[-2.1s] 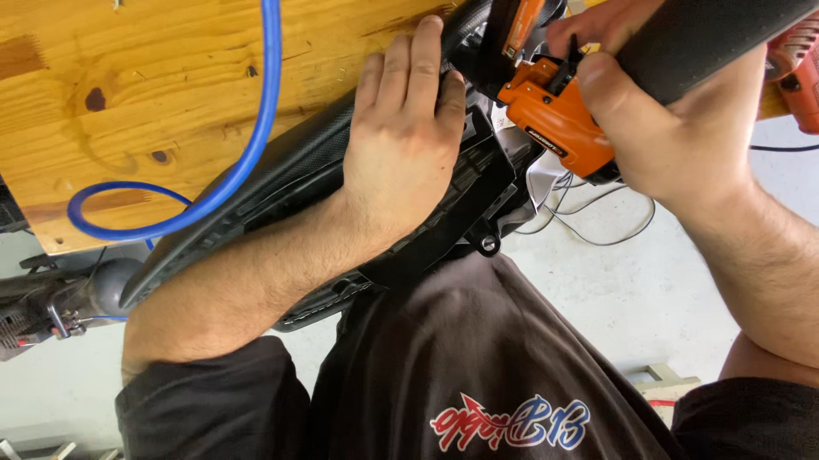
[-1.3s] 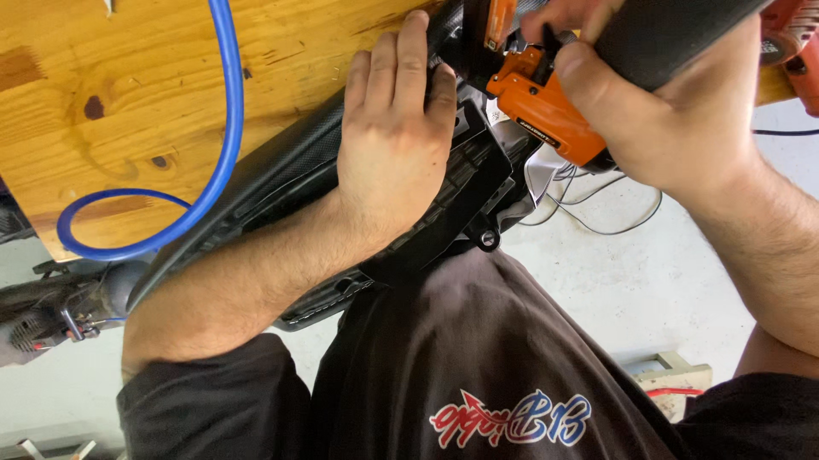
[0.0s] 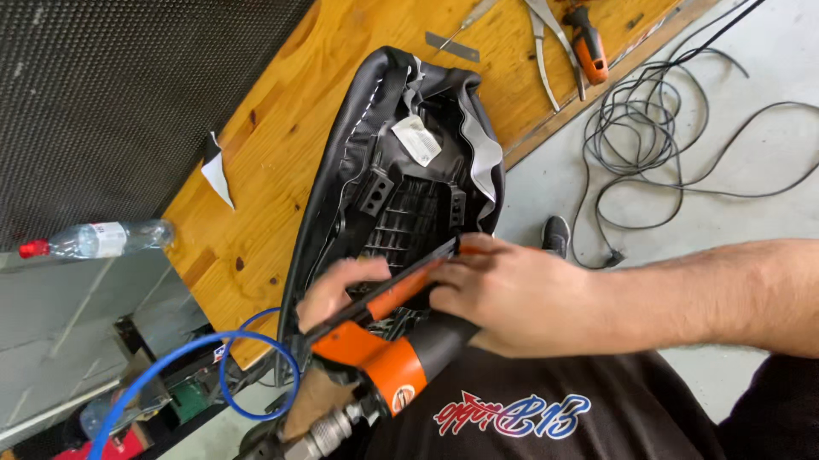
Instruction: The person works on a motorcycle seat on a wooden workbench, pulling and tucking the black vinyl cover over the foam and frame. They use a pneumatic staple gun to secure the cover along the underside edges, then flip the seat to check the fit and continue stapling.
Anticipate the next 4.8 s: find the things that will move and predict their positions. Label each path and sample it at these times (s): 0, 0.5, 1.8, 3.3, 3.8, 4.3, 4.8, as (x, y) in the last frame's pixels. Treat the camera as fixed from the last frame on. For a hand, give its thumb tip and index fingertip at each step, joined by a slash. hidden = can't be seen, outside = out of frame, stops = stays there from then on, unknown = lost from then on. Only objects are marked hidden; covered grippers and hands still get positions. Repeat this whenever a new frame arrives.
black motorcycle seat: (390, 224) (390, 224) (390, 224) (356, 265) (362, 256) (367, 253) (371, 250)
orange pneumatic staple gun: (403, 335) (329, 363) (249, 228) (281, 217) (276, 220) stops
left hand: (361, 303)/(367, 268) (223, 372)/(208, 396) (186, 256)/(226, 258) (246, 242)/(270, 261) (257, 245)/(281, 269) (263, 241)/(278, 282) (329, 262)/(301, 255)
right hand: (470, 330)/(449, 312) (430, 360)/(406, 297) (520, 230)/(512, 235) (389, 172)/(353, 154) (373, 154)/(358, 145) (385, 157)/(374, 151) (463, 151)/(482, 117)

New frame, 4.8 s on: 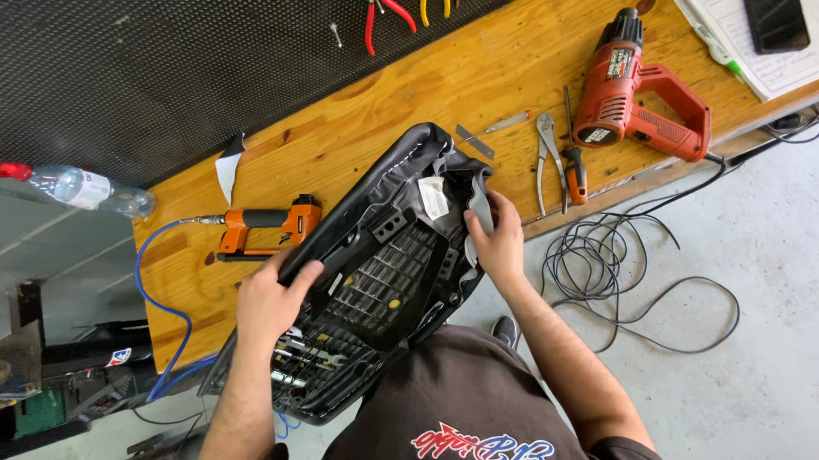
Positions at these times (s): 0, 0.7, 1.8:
black motorcycle seat: (365, 275) (404, 261) (441, 282)
left hand: (328, 271)/(298, 260) (323, 379)/(296, 338) (392, 385)/(371, 351)
right hand: (469, 218)/(490, 198) (502, 254)/(498, 247) (521, 288)/(521, 271)

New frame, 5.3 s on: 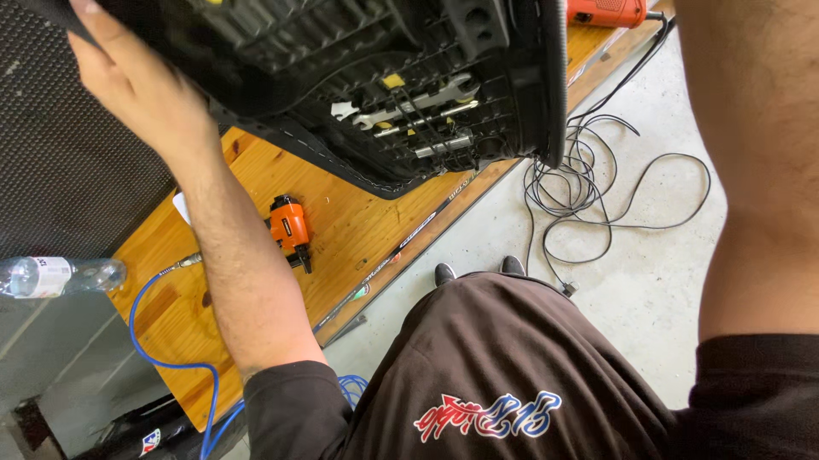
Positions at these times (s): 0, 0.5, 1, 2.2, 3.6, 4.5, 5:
black motorcycle seat: (384, 70) (416, 41) outside (546, 128) (408, 216) (392, 179) (396, 178)
left hand: (83, 17)/(112, 2) outside (317, 77)/(342, 61) (375, 321)/(358, 317) (425, 338)/(429, 354) (407, 308)/(407, 315) (341, 223)/(336, 219)

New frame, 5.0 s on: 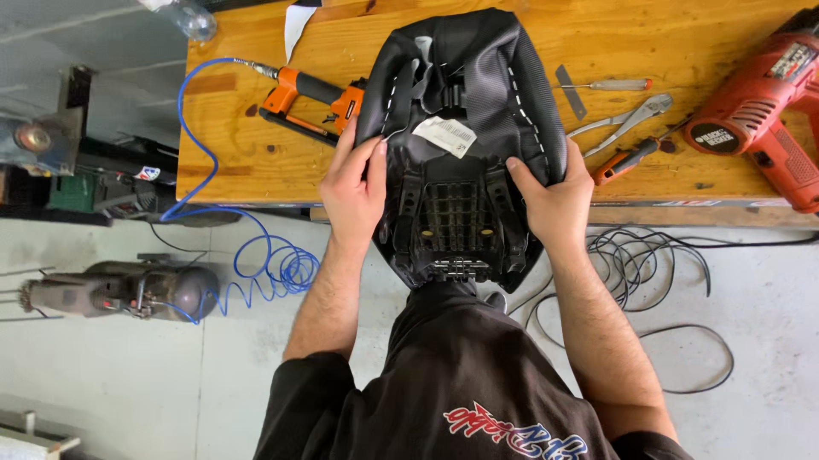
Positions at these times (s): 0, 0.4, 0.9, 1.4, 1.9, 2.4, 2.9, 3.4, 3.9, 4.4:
black motorcycle seat: (461, 153) (458, 148) (460, 148) (455, 155) (455, 155) (453, 147) (451, 142) (463, 144) (455, 129) (462, 133)
left hand: (381, 151)/(381, 144) (369, 151)/(375, 143) (367, 154)/(370, 138) (368, 168)/(355, 129) (398, 100)/(385, 124) (404, 107)/(385, 124) (382, 105)/(406, 70) (419, 98)/(413, 65) (407, 82)/(406, 84) (442, 115)/(448, 86)
right hand: (514, 165)/(543, 144) (508, 166)/(541, 140) (510, 171)/(544, 145) (511, 173)/(542, 150) (515, 175)/(544, 156) (523, 187)/(551, 174) (529, 200)/(555, 189) (530, 216)/(561, 203) (500, 231)/(579, 152) (545, 178)/(537, 168)

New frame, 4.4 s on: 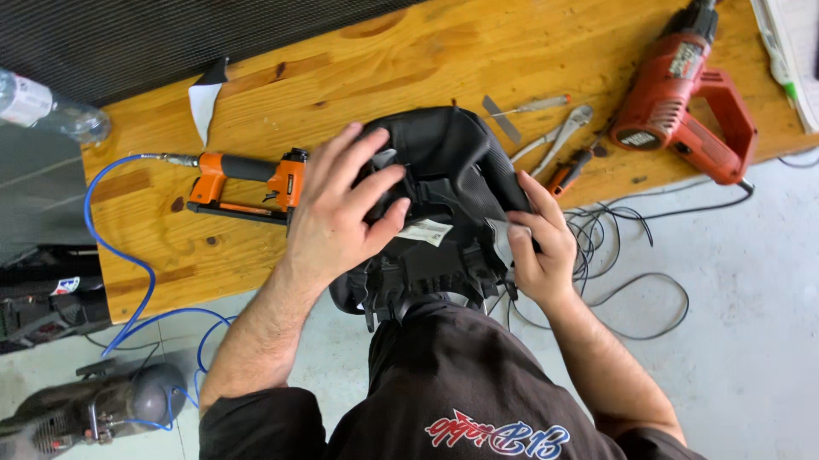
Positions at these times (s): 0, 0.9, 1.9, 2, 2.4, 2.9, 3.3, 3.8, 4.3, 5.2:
black motorcycle seat: (429, 211) (433, 229) (432, 225) (433, 224) (437, 225) (430, 226) (430, 233) (430, 226) (429, 231) (434, 243)
left hand: (408, 205)/(406, 175) (449, 226)/(453, 220) (427, 201)/(419, 208) (427, 201)/(417, 207) (471, 258)/(430, 215) (405, 209)/(391, 228) (395, 216)/(386, 192) (377, 183)/(375, 182) (385, 246)/(370, 239) (380, 245)/(379, 243)
right hand: (517, 231)/(507, 222) (522, 249)/(519, 219) (478, 248)/(473, 220) (482, 245)/(474, 219) (487, 213)/(486, 182) (467, 199)/(462, 153) (474, 187)/(462, 150) (458, 173)/(455, 154) (467, 173)/(456, 153) (517, 262)/(516, 262)

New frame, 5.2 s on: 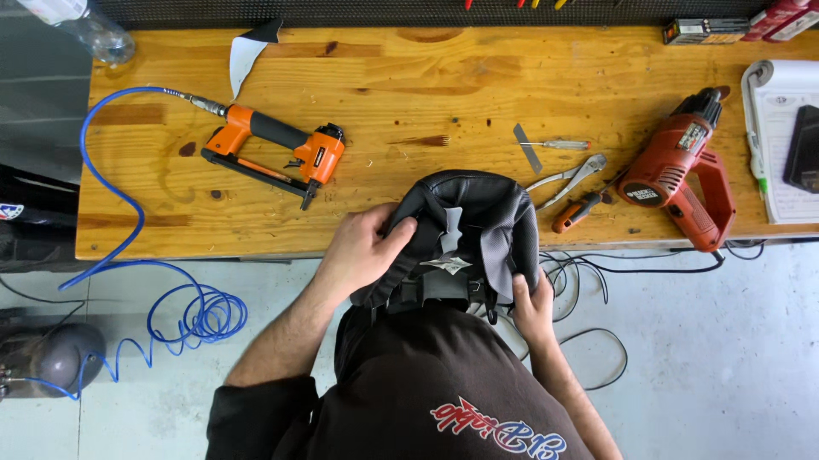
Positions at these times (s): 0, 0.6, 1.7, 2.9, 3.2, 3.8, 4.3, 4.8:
black motorcycle seat: (454, 243) (456, 239) (437, 250) (455, 247) stops
small screwdriver with clear handle and orange cap: (559, 144) (559, 144) (570, 82) (425, 157) (452, 192) (412, 160) (454, 181) (426, 151)
left hand: (419, 228)/(412, 227) (418, 227)/(404, 230) (390, 244)/(379, 228) (434, 242)/(415, 220) (434, 242)/(416, 220) (435, 242)/(418, 219) (431, 239)/(422, 221) (427, 240)/(420, 216)
right hand: (519, 281)/(516, 282) (493, 280)/(512, 252) (568, 123)/(575, 109) (417, 153)/(414, 168) (430, 202)/(430, 196) (400, 161)/(404, 175) (438, 182)/(435, 188) (414, 147)/(415, 164)

